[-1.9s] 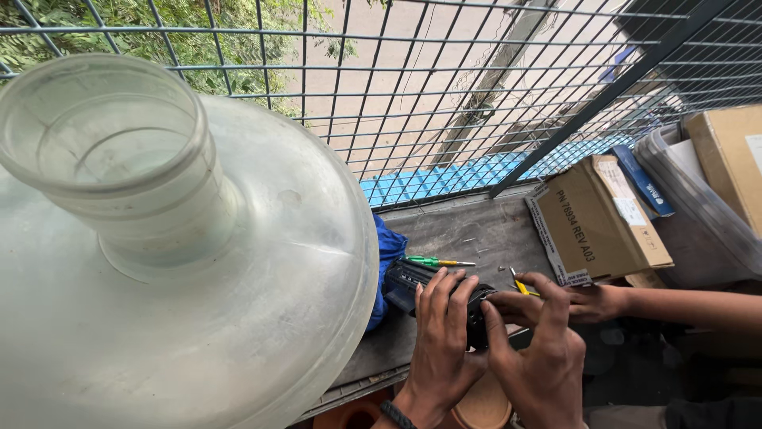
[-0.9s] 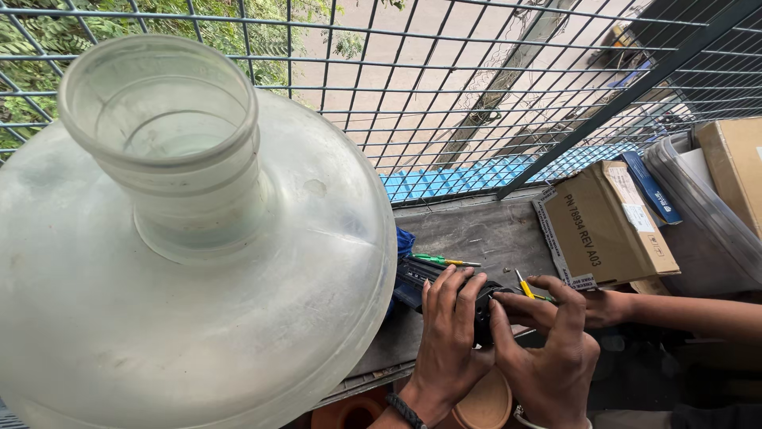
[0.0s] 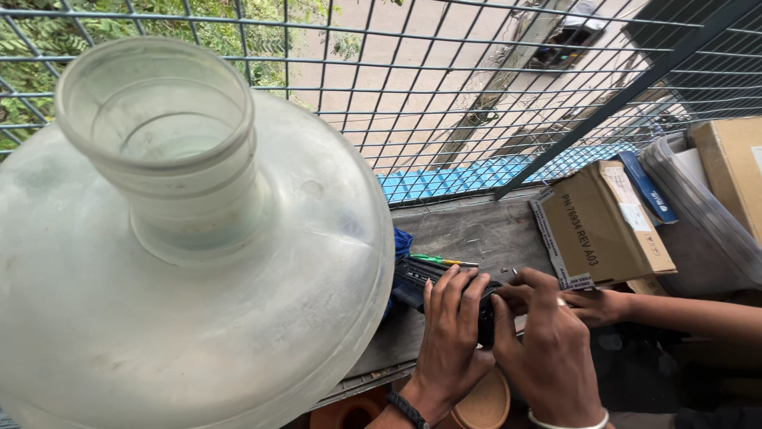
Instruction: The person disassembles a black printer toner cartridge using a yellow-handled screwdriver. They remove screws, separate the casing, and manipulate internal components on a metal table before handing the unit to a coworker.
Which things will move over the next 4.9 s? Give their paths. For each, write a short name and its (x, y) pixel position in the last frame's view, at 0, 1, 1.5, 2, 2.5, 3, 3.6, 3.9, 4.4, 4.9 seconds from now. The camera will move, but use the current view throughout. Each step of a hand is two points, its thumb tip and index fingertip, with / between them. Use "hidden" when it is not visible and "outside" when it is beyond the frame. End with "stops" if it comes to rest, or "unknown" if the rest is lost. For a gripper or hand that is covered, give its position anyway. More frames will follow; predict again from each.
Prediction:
black toner cartridge: (445, 298) (448, 295) (446, 297) (451, 295) (448, 297) (450, 293) (454, 297) (453, 297) (461, 304) (460, 302)
yellow-handled screwdriver: (527, 287) (527, 287) (527, 287) (527, 287) hidden hidden (529, 288) (575, 268) (576, 332) (565, 323)
left hand: (493, 338)/(483, 274) (488, 333)/(479, 266) (494, 327)/(476, 267) (507, 333)/(476, 266) (501, 324)/(476, 267) (500, 333)/(475, 264) (494, 335)/(472, 264) (498, 339)/(486, 269) (512, 351)/(495, 278) (515, 352)/(495, 278)
right hand: (497, 302)/(523, 273) (491, 298)/(515, 272) (492, 296)/(507, 272) (495, 300)/(493, 276) (491, 298)/(495, 268) (491, 290)/(509, 253) (535, 298)/(541, 294) (610, 333)/(578, 276) (563, 322)/(567, 310) (551, 314)/(550, 304)

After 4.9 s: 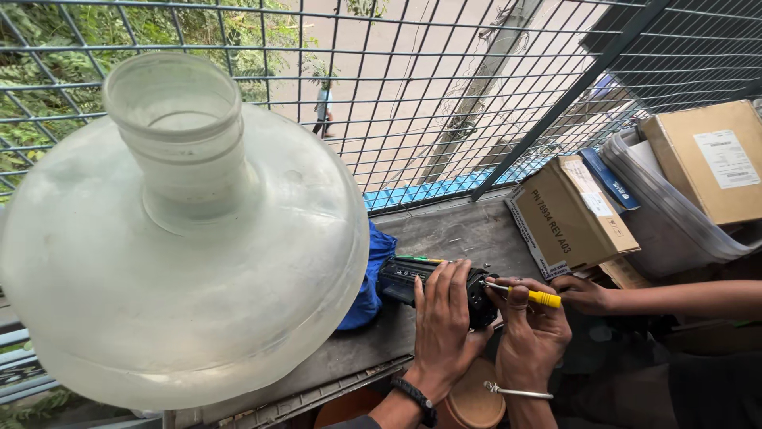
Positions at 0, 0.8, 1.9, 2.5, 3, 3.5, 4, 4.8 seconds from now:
yellow-handled screwdriver: (532, 296) (524, 297) (498, 282) (493, 284) (496, 275) (494, 274) (496, 275) (485, 273)
right hand: (517, 287)/(517, 280) (501, 288)/(509, 280) (501, 274)/(508, 259) (498, 276)/(502, 254) (500, 270)/(501, 247) (499, 270)/(502, 248) (493, 265)/(504, 231) (489, 273)/(489, 250)

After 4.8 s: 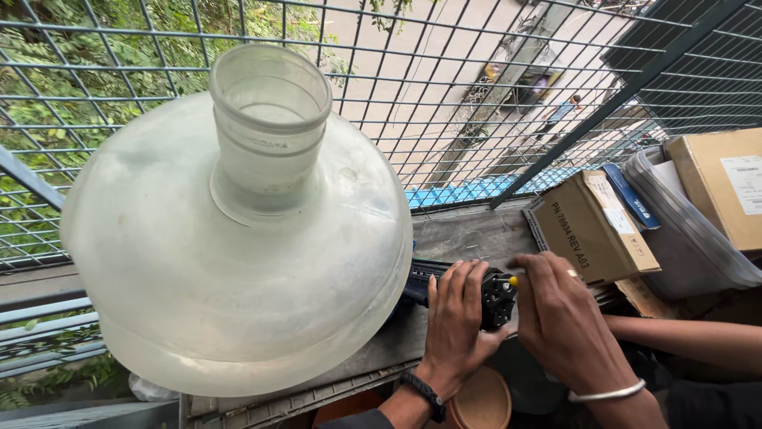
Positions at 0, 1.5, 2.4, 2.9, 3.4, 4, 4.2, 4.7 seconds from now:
yellow-handled screwdriver: (513, 280) (513, 281) (524, 285) (533, 299) (527, 298) (535, 317) stops
left hand: (506, 327)/(483, 262) (506, 326)/(480, 260) (507, 328)/(483, 261) (508, 335)/(490, 270) (508, 336)/(493, 266) (514, 353)/(505, 287) stops
right hand: (518, 280)/(519, 258) (523, 280)/(520, 254) (522, 284)/(528, 261) (526, 301)/(530, 282) (525, 299)/(530, 313) (563, 348)/(539, 312) (542, 342)/(540, 325) (554, 336)/(543, 309)

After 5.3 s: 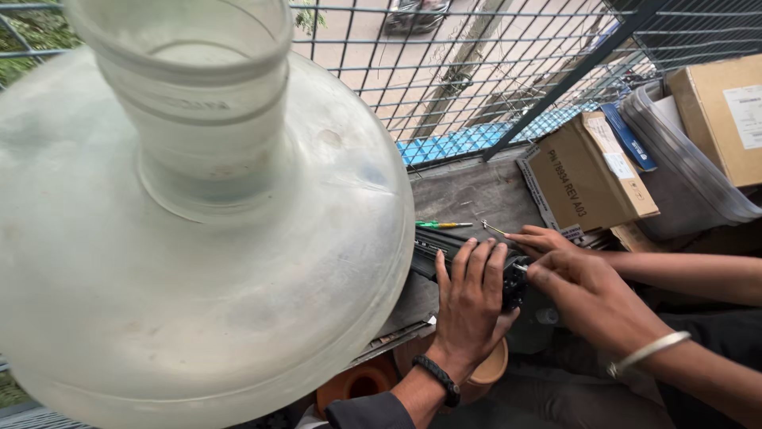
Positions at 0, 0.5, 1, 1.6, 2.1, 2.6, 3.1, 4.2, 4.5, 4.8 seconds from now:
black toner cartridge: (467, 265) (461, 264) (458, 263) (461, 259) (464, 260) (464, 257) (466, 256) (466, 254) (471, 253) (466, 248)
yellow-handled screwdriver: (532, 271) (539, 281) hidden hidden (550, 261) (557, 268) hidden (534, 268) (558, 252) (550, 243)
left hand: (517, 313)/(503, 246) (513, 314)/(504, 247) (513, 315)/(505, 248) (513, 310)/(505, 243) (516, 305)/(504, 237) (519, 308)/(508, 240) (517, 310)/(509, 243) (511, 301)/(497, 232) (510, 294)/(492, 225) (509, 290)/(490, 222)
right hand: (536, 271)/(531, 276) (534, 285)/(532, 276) (540, 294)/(533, 278) (553, 297)/(547, 278) (530, 266)/(536, 262) (528, 265)/(528, 262) (550, 282)/(543, 262) (546, 268)/(524, 243) (548, 266)/(540, 242) (552, 254)/(544, 227)

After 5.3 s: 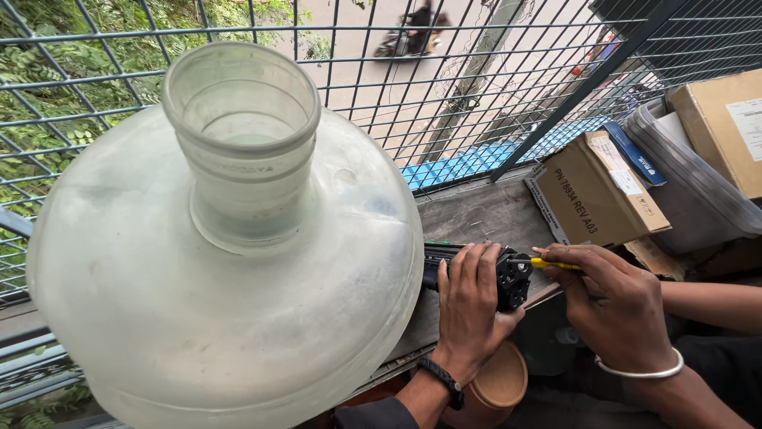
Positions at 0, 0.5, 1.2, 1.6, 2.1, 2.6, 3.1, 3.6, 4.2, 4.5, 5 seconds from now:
black toner cartridge: (476, 272) (471, 273) (475, 275) (480, 274) (464, 279) (450, 301) (533, 340) (499, 297) (520, 304) (510, 299) (510, 298)
yellow-handled screwdriver: (548, 262) (532, 265) (550, 261) (564, 261) (590, 272) (504, 282) (548, 266) stops
left hand: (520, 310)/(496, 245) (520, 310)/(500, 246) (522, 314)/(503, 250) (522, 316)/(502, 250) (510, 314)/(471, 243) (472, 321)/(429, 284) (484, 400)/(450, 316) (467, 331)/(433, 282) (513, 315)/(510, 276) (520, 317)/(496, 273) (525, 306)/(503, 271)
right hand: (554, 272)/(547, 251) (551, 286)/(532, 264) (552, 286)/(539, 256) (540, 260)/(550, 265) (561, 254)/(553, 255) (498, 288)/(508, 277) (622, 380)/(588, 311) (530, 321)/(536, 275) (521, 329)/(537, 276) (520, 331)/(534, 280) (515, 335)/(527, 281)

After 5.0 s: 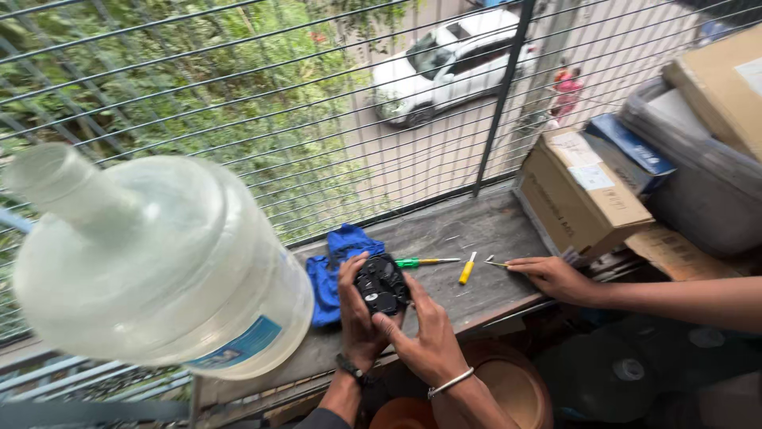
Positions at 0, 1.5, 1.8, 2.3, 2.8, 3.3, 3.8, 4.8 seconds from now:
black toner cartridge: (379, 286) (394, 292) (397, 296) (394, 302) (397, 300) (396, 297) (397, 292) (422, 365)
small metal screw: (489, 257) hidden (424, 273) hidden hidden hidden hidden hidden
left hand: (404, 295)/(362, 262) (417, 308)/(382, 268) (422, 311)/(388, 273) (423, 316)/(391, 282) (419, 314)/(391, 277) (420, 308)/(387, 270) (432, 338)/(397, 273) (415, 342)/(430, 267)
right hand: (376, 317)/(402, 272) (466, 245)/(470, 237) (437, 281)/(435, 269) (404, 298)/(404, 288) (408, 286)/(421, 261) (399, 275)/(419, 269) (396, 332)/(428, 271) (490, 387)/(478, 320)

